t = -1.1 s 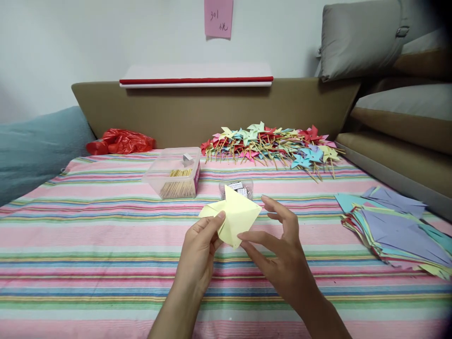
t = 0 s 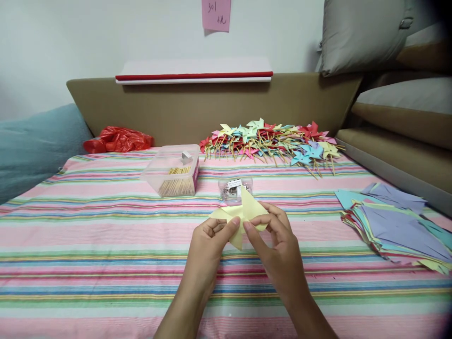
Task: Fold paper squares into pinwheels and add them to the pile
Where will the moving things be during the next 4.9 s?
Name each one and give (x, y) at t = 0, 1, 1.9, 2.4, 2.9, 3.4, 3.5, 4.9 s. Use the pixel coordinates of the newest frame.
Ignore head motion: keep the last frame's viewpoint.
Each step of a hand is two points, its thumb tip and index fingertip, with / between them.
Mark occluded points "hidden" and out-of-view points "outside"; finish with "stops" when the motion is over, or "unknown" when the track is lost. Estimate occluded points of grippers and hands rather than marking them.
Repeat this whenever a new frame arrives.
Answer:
yellow paper pinwheel: (242, 218) (241, 216) (239, 214) (241, 215) (240, 215) (246, 220) (246, 222) (251, 217)
left hand: (240, 217)/(243, 221) (242, 217)/(240, 222) (238, 215)/(237, 223) (239, 217)/(236, 224) (239, 216)/(236, 225) (245, 221)/(244, 224) (246, 222)/(245, 226) (249, 218)/(246, 210)
right hand: (248, 224)/(250, 227) (246, 225)/(247, 231) (247, 226)/(243, 230) (249, 224)/(247, 231) (249, 224)/(246, 231) (254, 218)/(254, 209) (253, 220)/(249, 213) (256, 216)/(248, 210)

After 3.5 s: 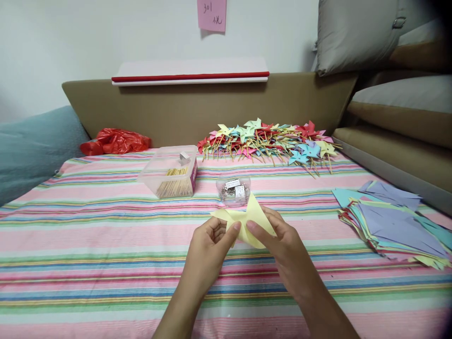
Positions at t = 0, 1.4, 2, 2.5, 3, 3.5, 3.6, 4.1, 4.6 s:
yellow paper pinwheel: (244, 222) (248, 217) (243, 218) (221, 213) (227, 214) (236, 215) (238, 216) stops
left hand: (243, 223)/(242, 226) (246, 219)/(244, 210) (244, 221)/(241, 220) (216, 207)/(223, 211) (229, 213)/(228, 218) (236, 218)/(237, 219) (238, 219)/(238, 217) (240, 220)/(241, 218) (243, 221)/(242, 218)
right hand: (250, 220)/(247, 214) (253, 217)/(246, 210) (245, 219)/(242, 211) (250, 229)/(241, 225) (243, 230)/(240, 231) (246, 221)/(247, 228) stops

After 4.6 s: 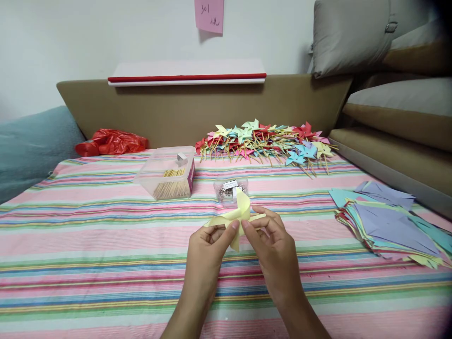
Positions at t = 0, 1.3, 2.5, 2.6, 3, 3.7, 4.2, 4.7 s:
yellow paper pinwheel: (238, 218) (237, 219) (223, 224) (222, 225) (181, 210) (152, 212) (137, 218) (160, 214)
left hand: (241, 223)/(240, 219) (237, 221)/(239, 220) (221, 226)/(225, 228) (221, 226)/(224, 228) (181, 210)/(184, 211) (147, 216)/(151, 209) (132, 220)/(140, 217) (156, 216)/(160, 214)
right hand: (245, 222)/(247, 231) (245, 224)/(249, 216) (227, 239)/(226, 243) (227, 238)/(225, 243) (249, 217)/(245, 215) (222, 197)/(223, 193) (219, 196)/(221, 191) (258, 205)/(257, 210)

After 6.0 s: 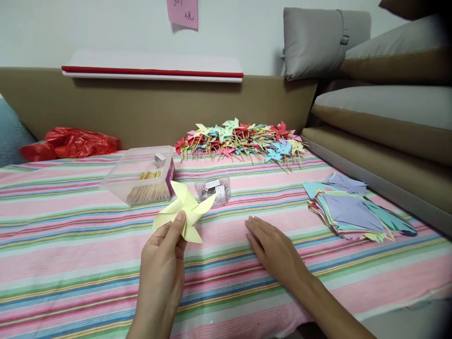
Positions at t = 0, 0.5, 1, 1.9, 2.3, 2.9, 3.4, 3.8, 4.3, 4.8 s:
yellow paper pinwheel: (185, 212) (189, 214) (218, 221) (222, 222) (222, 222) (224, 222) (226, 222) (229, 223) (230, 223) (233, 224)
left hand: (184, 212)/(186, 212) (188, 214)/(191, 215) (219, 224)/(218, 228) (223, 229)/(222, 229) (224, 229)/(222, 229) (225, 230)/(223, 233) (225, 230)/(225, 223) (225, 232)/(226, 224) (225, 234)/(226, 226) (227, 238)/(228, 231)
right hand: (251, 234)/(244, 223) (253, 218)/(248, 219) (227, 233)/(224, 235) (230, 231)/(225, 235) (230, 230)/(227, 235) (232, 231)/(228, 235) (234, 229)/(231, 232) (236, 229)/(241, 225) (236, 227)/(242, 217) (236, 228)/(230, 227)

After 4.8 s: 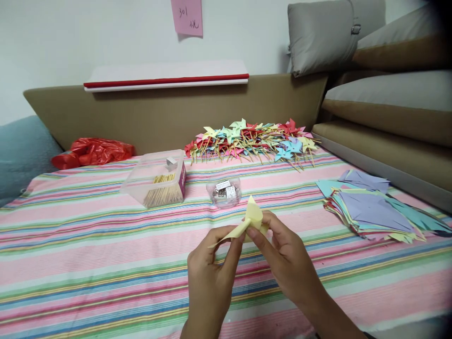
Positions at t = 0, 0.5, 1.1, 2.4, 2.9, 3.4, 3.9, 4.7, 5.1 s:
yellow paper pinwheel: (247, 222) (252, 261) (242, 256) (253, 179) (256, 175) (255, 176) (254, 177) (237, 191) (215, 241)
thin wooden stick: hidden hidden hidden hidden hidden hidden (171, 147) (206, 217) (203, 240)
left hand: (242, 236)/(242, 229) (233, 268)/(250, 252) (230, 274)/(246, 261) (171, 174)/(167, 172) (168, 187)/(164, 185) unknown
right hand: (251, 227)/(245, 226) (261, 246)/(253, 247) (268, 263)/(251, 256) (254, 182)/(250, 181) (257, 179)/(255, 177) (254, 177)/(253, 176) (253, 178)/(251, 177) (237, 192)/(227, 190) (215, 240)/(220, 230)

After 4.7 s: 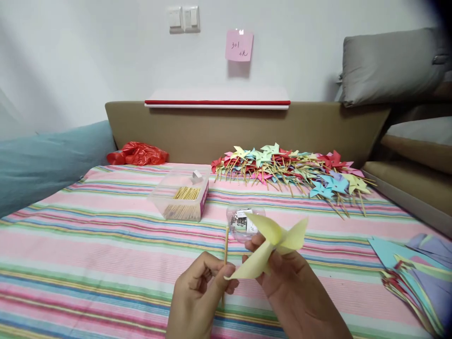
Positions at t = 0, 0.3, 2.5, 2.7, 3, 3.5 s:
yellow paper pinwheel: (272, 244) (241, 331) (227, 252) (228, 250) (231, 250) (235, 245)
metal thumbtack: hidden hidden (228, 255) (229, 255) (230, 252) (235, 246)
thin wooden stick: (226, 259) (219, 292) hidden hidden hidden (227, 286)
left hand: (233, 264)/(229, 282) (221, 302)/(213, 314) unknown
right hand: (273, 247)/(257, 236) (240, 324)/(250, 316) (229, 255)/(223, 242) (230, 254)/(222, 242) (230, 253)/(219, 248) (236, 250)/(227, 244)

